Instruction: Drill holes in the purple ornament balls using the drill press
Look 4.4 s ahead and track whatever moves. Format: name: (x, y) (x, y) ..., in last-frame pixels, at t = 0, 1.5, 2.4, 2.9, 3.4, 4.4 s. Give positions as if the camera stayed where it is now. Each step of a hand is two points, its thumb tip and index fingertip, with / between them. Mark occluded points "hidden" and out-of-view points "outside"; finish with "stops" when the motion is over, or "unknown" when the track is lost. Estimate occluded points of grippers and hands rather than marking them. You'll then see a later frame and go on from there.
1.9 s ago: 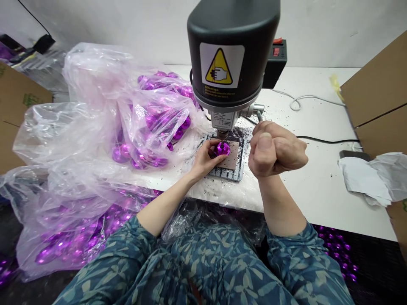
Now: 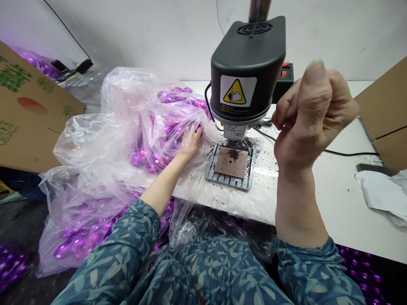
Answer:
purple ornament ball: (198, 130) (233, 158) (232, 159) (236, 208) hidden hidden
metal drill press feed lever: (270, 122) (272, 125) (268, 133) (269, 131) (265, 127) (267, 126)
left hand: (207, 137)/(204, 128) (235, 165)/(231, 153) (235, 165)/(230, 153) (239, 214)/(236, 201) unknown
right hand: (309, 70)/(297, 118) (290, 111)/(286, 152) (264, 156)/(273, 176) (302, 77)/(289, 128) (304, 81)/(284, 131) (308, 89)/(290, 130)

